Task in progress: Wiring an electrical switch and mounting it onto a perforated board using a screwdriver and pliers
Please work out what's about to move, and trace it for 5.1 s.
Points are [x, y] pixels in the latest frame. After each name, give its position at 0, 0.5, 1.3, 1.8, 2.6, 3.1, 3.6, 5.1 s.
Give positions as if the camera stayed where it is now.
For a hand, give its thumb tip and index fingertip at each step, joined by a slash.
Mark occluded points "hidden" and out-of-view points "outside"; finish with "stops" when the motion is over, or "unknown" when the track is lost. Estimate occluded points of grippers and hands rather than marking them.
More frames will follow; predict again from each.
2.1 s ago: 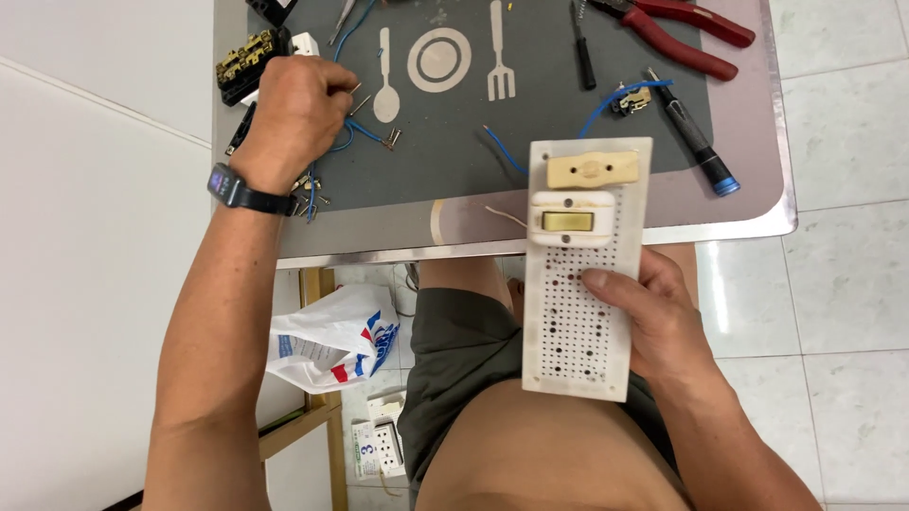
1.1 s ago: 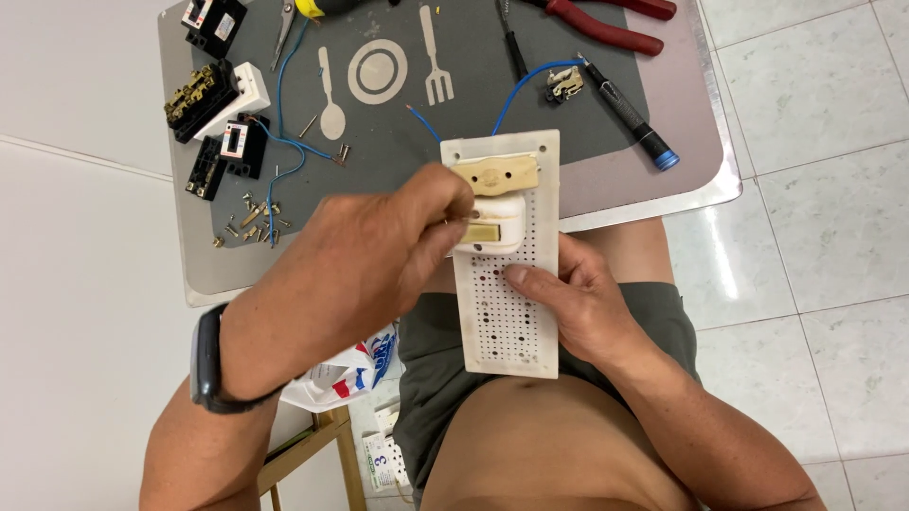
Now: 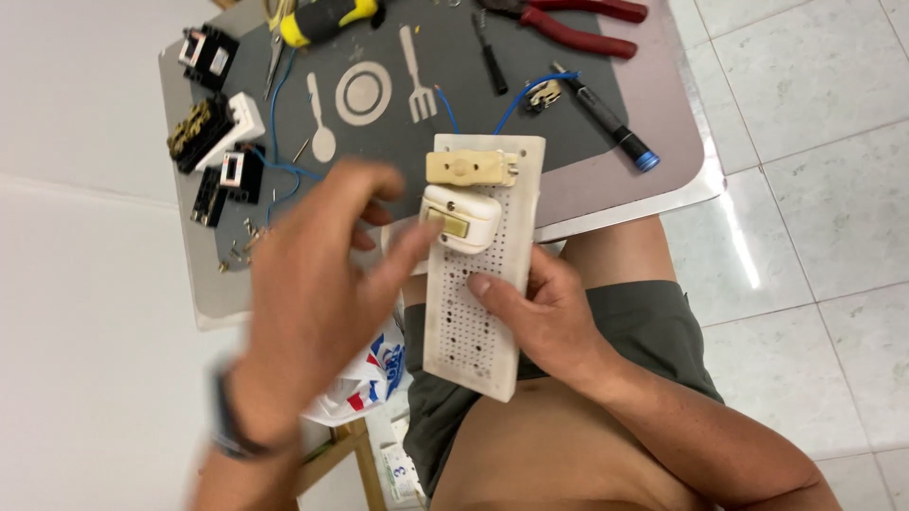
white perforated board with fuse holder and wires: [480, 265] [466, 268] [460, 278] [475, 266] [487, 256] stops
white switch with yellowish rocker: [459, 221] [420, 224] [414, 216] [422, 200] [440, 195] [444, 182] [441, 186] [436, 196]
left hand: [447, 236]/[399, 208] [433, 252]/[388, 211] [422, 232]/[396, 203] [430, 215]/[410, 187] [435, 210]/[426, 186] [450, 193]/[430, 174] [443, 192]/[425, 180] [451, 198]/[428, 198]
right hand: [477, 282]/[469, 253] [452, 308]/[450, 260] [467, 299]/[457, 257] [483, 284]/[470, 246] [506, 269]/[485, 241] [513, 262]/[485, 242] [515, 262]/[484, 242] [522, 268]/[491, 240]

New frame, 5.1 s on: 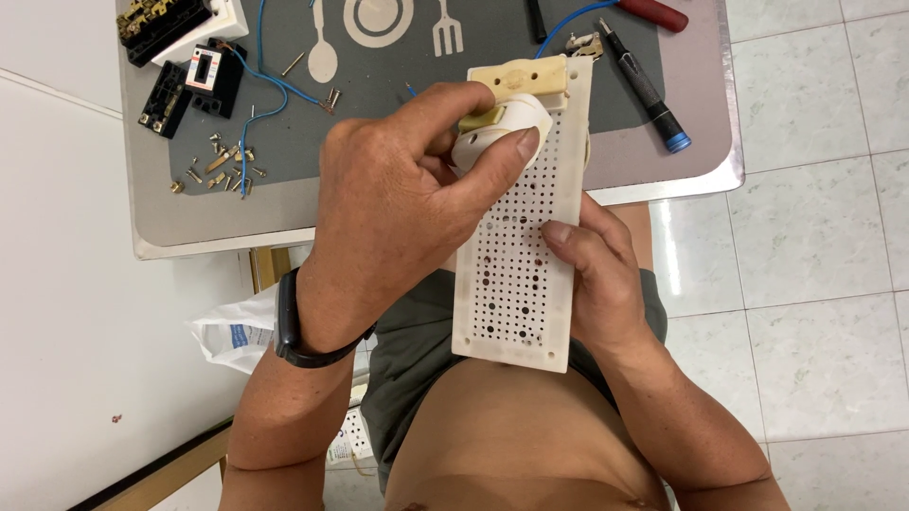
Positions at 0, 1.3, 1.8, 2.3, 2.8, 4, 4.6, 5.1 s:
white perforated board with fuse holder and wires: [520, 219] [516, 213] [515, 206] [522, 207] [522, 205] [516, 200] [519, 202] [510, 193]
white switch with yellowish rocker: [503, 131] [508, 119] [515, 123] [521, 123] [521, 121] [517, 127] [536, 150] [527, 156]
left hand: [521, 135]/[492, 131] [518, 136]/[497, 103] [514, 142]/[499, 99] [518, 133]/[502, 102] [520, 130]/[507, 107] [515, 144]/[502, 99] [533, 170]/[532, 123] [534, 177]/[518, 118]
right hand: [554, 232]/[520, 199] [536, 226]/[515, 188] [521, 223]/[507, 187] [527, 221]/[510, 187] [522, 225]/[506, 187] [514, 212]/[498, 183] [506, 223]/[510, 253] [666, 134]/[695, 98]

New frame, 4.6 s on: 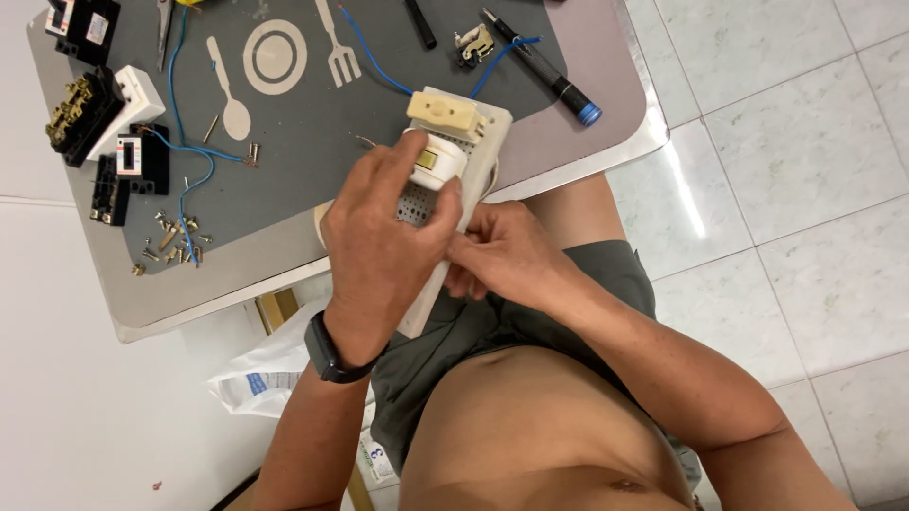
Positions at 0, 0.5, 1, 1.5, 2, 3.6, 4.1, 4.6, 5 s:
white perforated board with fuse holder and wires: [438, 213] [425, 207] [429, 204] [426, 204] [428, 201] [423, 204] stops
black screwdriver with blue cap: [544, 68] [544, 68] [567, 48] [669, 19] [442, 96] hidden hidden hidden hidden
left hand: [441, 179]/[420, 137] [449, 183]/[407, 134] [461, 185]/[404, 141] [463, 188]/[405, 135] [465, 188]/[406, 135] [458, 189]/[402, 138] [457, 189]/[398, 145] [455, 188]/[394, 146] [463, 182]/[401, 154]
right hand: [434, 235]/[446, 263] [563, 111]/[581, 68] [583, 66]/[587, 69] [720, 20]/outside [421, 54]/[419, 70] unknown

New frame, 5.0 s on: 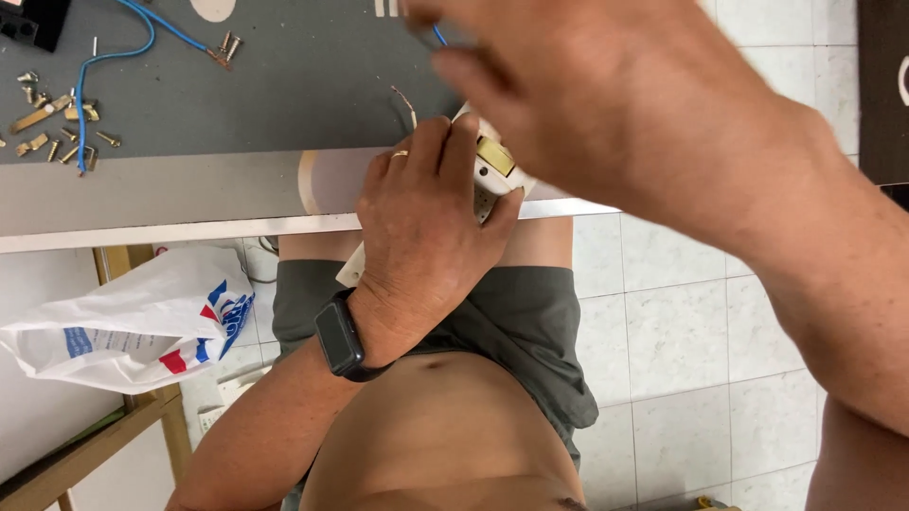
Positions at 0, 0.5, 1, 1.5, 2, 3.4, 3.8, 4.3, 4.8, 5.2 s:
white perforated board with fuse holder and wires: [463, 203] [465, 200] [464, 200] [460, 199] [462, 200] [435, 162] [418, 108] stops
white switch with yellowish rocker: [494, 159] [498, 159] [496, 159] [493, 158] [495, 158] [461, 109] [406, 29] [413, 32] [416, 35] [421, 36]
black screwdriver with blue cap: hidden [541, 61] [534, 66] [538, 78] [559, 80] [656, 133] [621, 106] [639, 117] [628, 114] [628, 114]
long metal screw: outside outside outside outside outside outside outside outside [346, 4] [429, 11]
left hand: [511, 189]/[470, 139] [504, 192]/[471, 126] [501, 189]/[470, 126] [499, 193]/[466, 123] [502, 190]/[471, 123] [483, 173]/[447, 58] [422, 72]/outside outside/[124, 6] [376, 16]/[386, 38] [403, 15]/[409, 37]
right hand: [475, 34]/[507, 63] [538, 33]/[601, 16] [539, 47]/[555, 64] [512, 38]/[495, 10] [520, 46]/[539, 12] [675, 154]/[662, 145] [637, 147]/[619, 127] [663, 148]/[669, 114] [418, 87]/[456, 1] [431, 63]/[448, 13]

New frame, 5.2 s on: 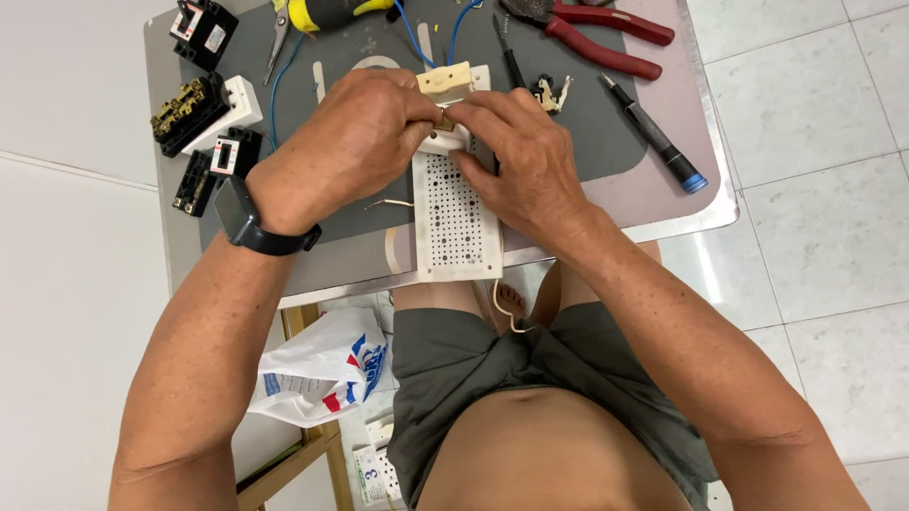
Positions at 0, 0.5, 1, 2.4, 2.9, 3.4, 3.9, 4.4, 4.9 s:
white perforated board with fuse holder and wires: [456, 175] [455, 173] [471, 157] stops
white switch with yellowish rocker: [445, 128] [445, 120] [460, 100] [468, 98] stops
left hand: [428, 119]/[438, 130] [433, 155]/[452, 100] [450, 126]/[445, 84] [460, 125]/[453, 91] [458, 128]/[458, 96] [458, 121]/[449, 93] [466, 121]/[453, 86] [459, 119]/[451, 86] [457, 125]/[453, 85]
right hand: [456, 144]/[453, 110] [462, 139]/[462, 61] [481, 268]/[503, 183] [500, 244]/[508, 195] [497, 240]/[510, 194] [495, 242]/[512, 192] [496, 241]/[512, 194] [497, 236]/[514, 194] [503, 225]/[517, 192]

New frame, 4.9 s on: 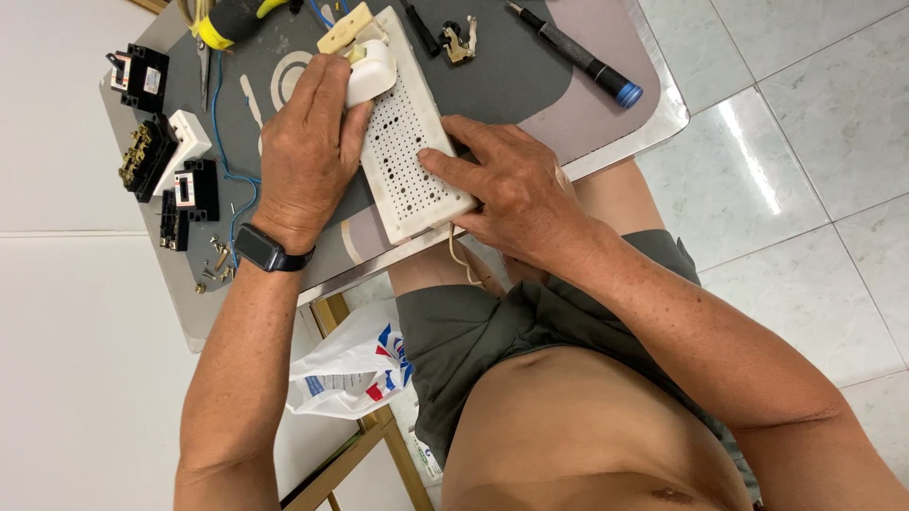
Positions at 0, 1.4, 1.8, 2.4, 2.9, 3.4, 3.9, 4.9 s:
white perforated board with fuse holder and wires: [398, 125] [413, 128] [414, 129] [411, 130] [414, 131] [409, 126] [408, 126] [357, 214]
white switch with yellowish rocker: [368, 70] [373, 69] [373, 73] [370, 72] [371, 72] [368, 69] [369, 65] [336, 153]
small thin black screwdriver: [418, 21] hidden [453, 36] [422, 92] [429, 79] [441, 77] [431, 68] [405, 181]
left hand: [367, 100]/[344, 61] [366, 107]/[348, 66] [370, 107]/[347, 66] [366, 108]/[345, 67] [369, 105]/[346, 66] [370, 97]/[339, 64] [420, 129]/[327, 80] [390, 270]/[354, 247]

